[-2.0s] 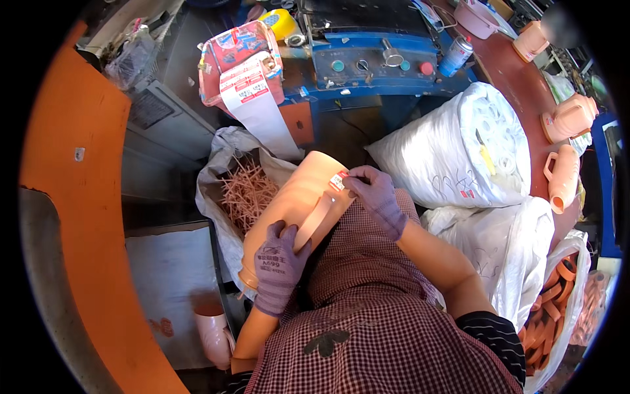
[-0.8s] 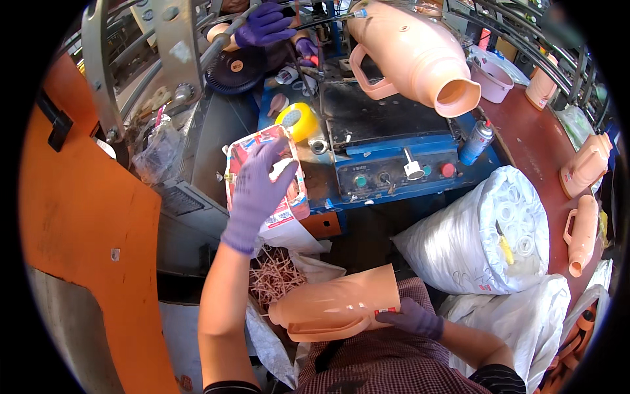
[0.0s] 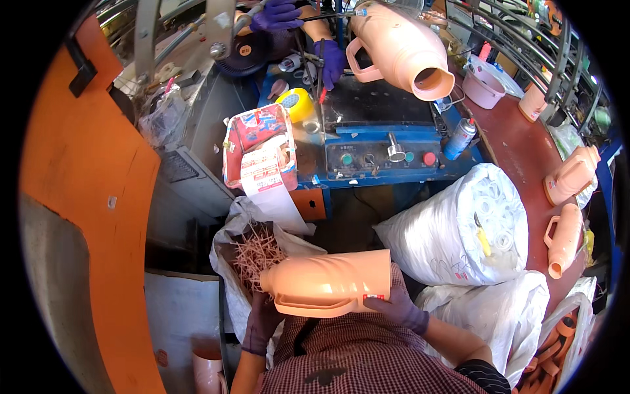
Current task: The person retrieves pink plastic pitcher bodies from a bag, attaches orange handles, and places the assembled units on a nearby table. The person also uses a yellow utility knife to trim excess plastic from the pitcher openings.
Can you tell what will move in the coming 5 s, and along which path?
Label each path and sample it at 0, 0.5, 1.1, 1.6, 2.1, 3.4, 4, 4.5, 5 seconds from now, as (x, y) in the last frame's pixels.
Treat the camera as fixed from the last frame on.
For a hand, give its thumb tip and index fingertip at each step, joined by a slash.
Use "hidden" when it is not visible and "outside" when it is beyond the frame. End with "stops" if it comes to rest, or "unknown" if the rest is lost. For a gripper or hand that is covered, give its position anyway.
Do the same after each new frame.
pink plastic pitcher body: (330, 283) (295, 288) (308, 341) (322, 348) (243, 270) (388, 281) (360, 280) (345, 280) (340, 285)
thin pink plastic sprue: hidden (188, 272) (276, 312) (308, 341) hidden hidden hidden hidden hidden
left hand: (288, 305)/(282, 287) (199, 270)/(207, 252) (291, 378)/(311, 256) (312, 374)/(300, 278) (227, 273)/(177, 242) (404, 309)/(404, 265) (395, 305)/(388, 259) (387, 306)/(371, 255) (381, 308)/(368, 256)
right hand: (367, 299)/(365, 289) (351, 334)/(347, 310) (304, 346)/(291, 336) (343, 367)/(321, 352) (490, 224)/(492, 220) (391, 308)/(385, 299) (386, 304)/(376, 296) (375, 304)/(365, 295) (378, 306)/(372, 304)

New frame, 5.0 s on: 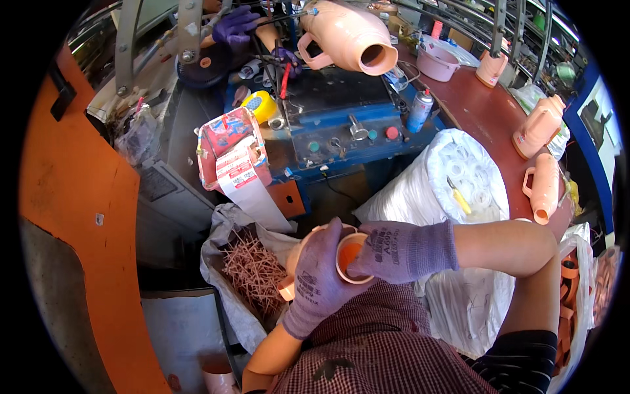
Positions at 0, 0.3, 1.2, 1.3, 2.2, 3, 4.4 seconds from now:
pink plastic pitcher body: (327, 256) (315, 259) (297, 279) (302, 276) (415, 39) (349, 23) (357, 39)
pink plastic pitcher body: (349, 37) (349, 37) (345, 30) (352, 30) (449, 272) (450, 275) (467, 274)
left hand: (372, 272)/(346, 221) (333, 272)/(286, 216) (282, 281)/(236, 242) (289, 275)/(238, 234) (424, 94)/(418, 36) (356, 72)/(377, 47) (350, 62)/(371, 45)
right hand: (369, 270)/(362, 269) (426, 219)/(413, 199) (361, 68)/(343, 46) (370, 69)/(351, 46) (467, 267)/(474, 235) (469, 267)/(478, 233) (472, 267)/(483, 236)

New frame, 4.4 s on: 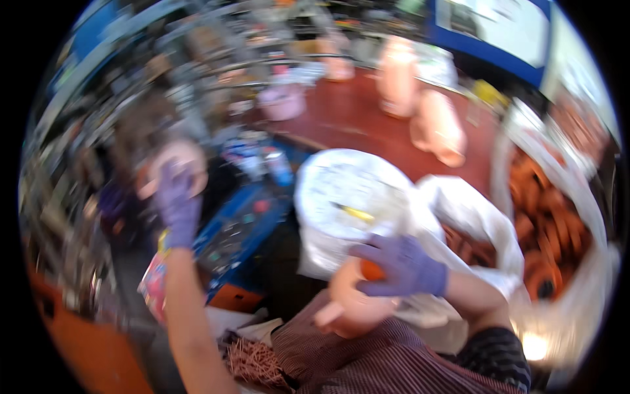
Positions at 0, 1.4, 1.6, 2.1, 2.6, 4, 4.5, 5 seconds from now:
pink plastic pitcher body: (360, 295) (291, 325) (285, 334) (290, 325) (299, 305) (281, 341) (281, 343) (290, 350)
orange threaded base cap: hidden (297, 286) (288, 299) (285, 300) (295, 272) (362, 329) (359, 327) hidden
orange U-shaped carry handle: hidden hidden hidden hidden hidden hidden (446, 191) (253, 347)
left hand: (185, 189)/(187, 166) (251, 370)/(259, 354) (240, 375)/(248, 359) (254, 358)/(266, 344) (305, 361)/(300, 345) (226, 337)/(208, 319) (243, 355)/(201, 320) (295, 360)/(247, 333)
right hand: (361, 288)/(355, 253) (327, 302)/(307, 268) (327, 322)/(306, 287) (321, 320)/(304, 292) (326, 275)/(309, 263) (454, 234)/(456, 233) (461, 199)/(459, 193) (299, 344)/(257, 327)

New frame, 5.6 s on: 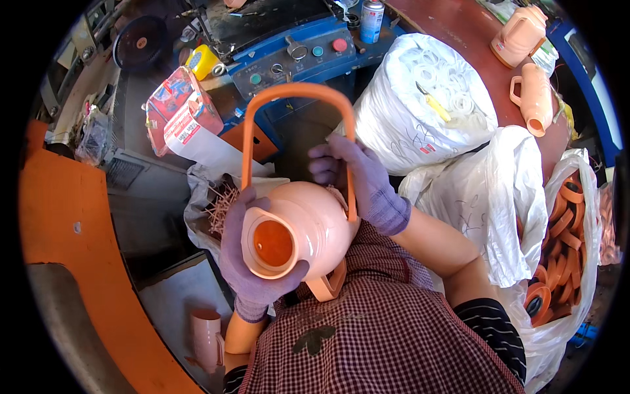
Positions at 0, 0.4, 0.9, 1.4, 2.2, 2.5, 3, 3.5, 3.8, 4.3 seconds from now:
pink plastic pitcher body: (300, 231) (342, 222) (341, 227) (369, 163) (469, 5) outside stops
pink plastic pitcher body: (207, 338) (207, 338) (207, 338) (207, 338) (207, 338) (207, 338) (207, 338) (214, 333) (198, 327) (240, 230)
orange threaded base cap: hidden hidden hidden hidden (457, 39) (447, 6) hidden hidden hidden hidden
orange U-shaped carry handle: (298, 94) (312, 103) (316, 114) (319, 27) hidden hidden hidden hidden hidden hidden
left hand: (292, 262)/(243, 195) (319, 239)/(293, 178) (287, 196)/(298, 194) (257, 148)/(315, 140) (340, 180)/(344, 182) (323, 178)/(327, 178) (232, 271)/(225, 274) (232, 350)/(225, 349) (206, 339)/(197, 337) (242, 258)/(228, 243)
right hand: (331, 137)/(316, 153) (364, 150)/(349, 162) (360, 154)/(344, 161) (398, 236)/(398, 183) (488, 14)/(497, 23) (449, 33)/(455, 27) (437, 74)/(432, 69) (371, 112)/(368, 105) (214, 124)/(206, 118) (195, 125)/(191, 121)

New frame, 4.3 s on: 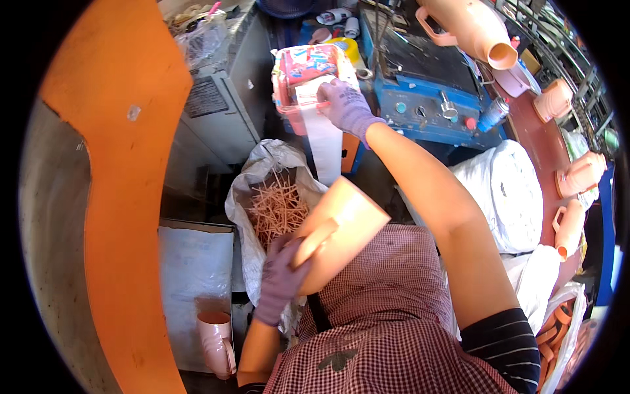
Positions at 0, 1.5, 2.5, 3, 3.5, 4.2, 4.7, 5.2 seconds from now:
pink plastic pitcher body: (330, 236) (366, 238) (342, 249) (312, 236) (385, 289) (280, 208) (441, 239) (449, 234)
thin pink plastic sprue: hidden hidden (219, 164) (220, 132) (364, 249) hidden hidden hidden
left hand: (307, 261)/(300, 240) (364, 262)/(365, 238) (212, 198)/(244, 154) (219, 193)/(259, 117) (368, 332)/(369, 203) (239, 233)/(136, 187) (427, 258)/(422, 195) (441, 249)/(429, 198)
right hand: (325, 107)/(323, 100) (400, 219)/(406, 211) (401, 276)/(392, 267) (439, 242)/(438, 226) (378, 306)/(377, 292) (507, 168)/(505, 162) (505, 169)/(505, 165) (456, 192)/(449, 182)

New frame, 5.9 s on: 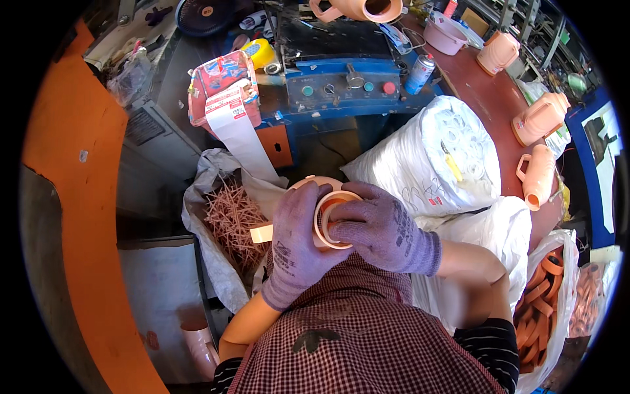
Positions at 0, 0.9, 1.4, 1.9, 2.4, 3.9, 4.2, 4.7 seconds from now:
pink plastic pitcher body: (320, 212) (320, 215) (322, 213) (298, 209) (291, 208) (293, 193) (298, 186) (292, 202)
left hand: (353, 237)/(326, 191) (358, 242)/(332, 200) (354, 245)/(330, 188) (310, 231)/(283, 179) (299, 229)/(268, 175) (296, 209)/(268, 160) (302, 207)/(277, 155) (301, 223)/(270, 174)
right hand: (345, 240)/(332, 232) (348, 246)/(336, 232) (351, 239)/(345, 233) (362, 76)/(363, 27) (368, 27)/outside (301, 123)/(301, 120) (298, 117)/(296, 110) (322, 79)/(320, 58)

